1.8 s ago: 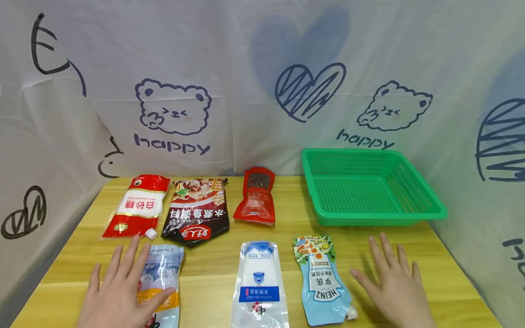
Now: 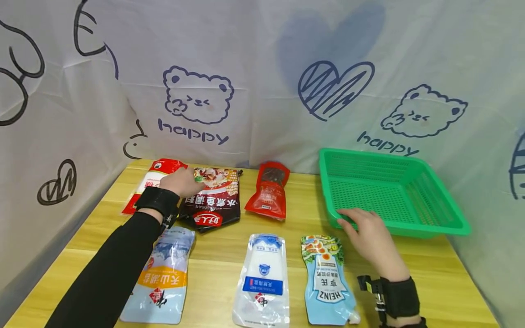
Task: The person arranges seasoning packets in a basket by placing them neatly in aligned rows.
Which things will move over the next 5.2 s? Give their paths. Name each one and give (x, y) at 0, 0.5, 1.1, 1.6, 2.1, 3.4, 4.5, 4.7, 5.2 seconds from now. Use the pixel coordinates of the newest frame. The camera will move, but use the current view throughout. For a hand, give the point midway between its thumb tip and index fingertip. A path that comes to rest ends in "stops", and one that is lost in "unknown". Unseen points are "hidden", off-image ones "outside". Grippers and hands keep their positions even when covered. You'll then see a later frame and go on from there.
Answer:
dark red fish seasoning packet: (213, 198) (216, 197) (217, 197) (220, 193) (217, 189) (266, 179) (284, 191) (288, 194) (293, 198)
left hand: (202, 178) (205, 193) (203, 183) (208, 177) (201, 164) (241, 162) (260, 172) (265, 174) (271, 177)
right hand: (332, 213) (333, 213) (332, 213) (332, 212) (332, 212) (332, 213) (328, 182) (318, 181) (313, 185)

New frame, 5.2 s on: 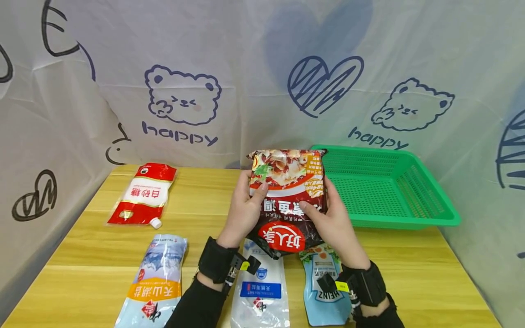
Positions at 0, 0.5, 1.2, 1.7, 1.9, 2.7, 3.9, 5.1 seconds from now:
dark red fish seasoning packet: (287, 200) (292, 198) (288, 213) (287, 214) (286, 208) (291, 191) (291, 211) (288, 184)
left hand: (264, 178) (265, 179) (259, 174) (261, 177) (257, 176) (253, 172) (267, 186) (250, 168)
right hand: (307, 184) (313, 183) (306, 194) (305, 194) (306, 192) (309, 189) (306, 200) (312, 186)

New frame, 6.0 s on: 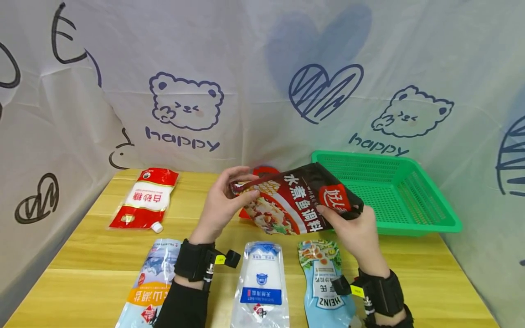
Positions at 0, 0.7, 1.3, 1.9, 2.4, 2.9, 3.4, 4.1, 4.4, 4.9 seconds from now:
dark red fish seasoning packet: (295, 201) (297, 206) (302, 187) (330, 176) (414, 152) (431, 172) (425, 184) (432, 188) stops
left hand: (253, 182) (262, 199) (261, 187) (269, 184) (316, 206) (331, 215) (332, 216) (331, 218) (332, 217) (329, 223)
right hand: (317, 198) (315, 201) (319, 194) (346, 184) (422, 160) (436, 175) (430, 192) (448, 195) (454, 192) (437, 173)

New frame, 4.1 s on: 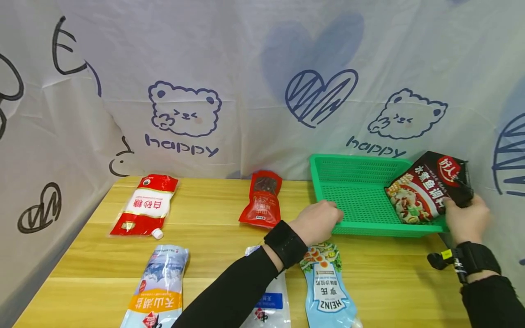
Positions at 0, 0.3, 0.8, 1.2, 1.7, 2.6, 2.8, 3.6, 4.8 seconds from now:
left hand: (330, 221) (331, 220) (328, 225) (324, 225) (320, 229) (238, 181) (211, 175) (146, 189) (151, 184)
right hand: (445, 195) (450, 192) (432, 174) (371, 194) (335, 216) (328, 219) stops

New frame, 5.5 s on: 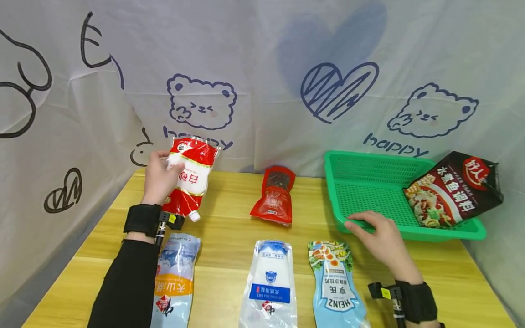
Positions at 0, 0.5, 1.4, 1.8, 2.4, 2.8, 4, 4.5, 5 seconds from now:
red and white spouted sugar pouch: (189, 177) (212, 177) (260, 188) (274, 193) (280, 196) (282, 199) (279, 211) (278, 213) (273, 203)
left hand: (177, 158) (197, 158) (244, 170) (257, 175) (264, 177) (264, 178) (265, 178) (265, 180) (259, 174)
right hand: (341, 218) (341, 217) (341, 215) (325, 202) (288, 189) (288, 194) (289, 202) (288, 201) (285, 198)

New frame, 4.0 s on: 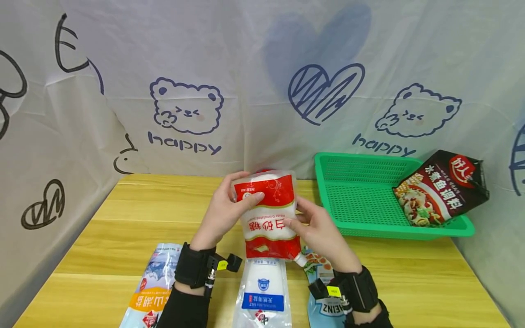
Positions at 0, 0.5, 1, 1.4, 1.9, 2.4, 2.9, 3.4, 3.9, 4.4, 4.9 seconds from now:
red and white spouted sugar pouch: (268, 217) (267, 218) (262, 208) (260, 202) (262, 201) (266, 207) (267, 213) (267, 208) (267, 198) (267, 197) (268, 203)
left hand: (254, 183) (254, 185) (248, 179) (236, 172) (239, 174) (244, 181) (253, 189) (248, 183) (236, 174) (236, 173) (242, 181)
right hand: (279, 206) (279, 205) (276, 202) (271, 210) (277, 209) (285, 212) (283, 216) (289, 203) stops

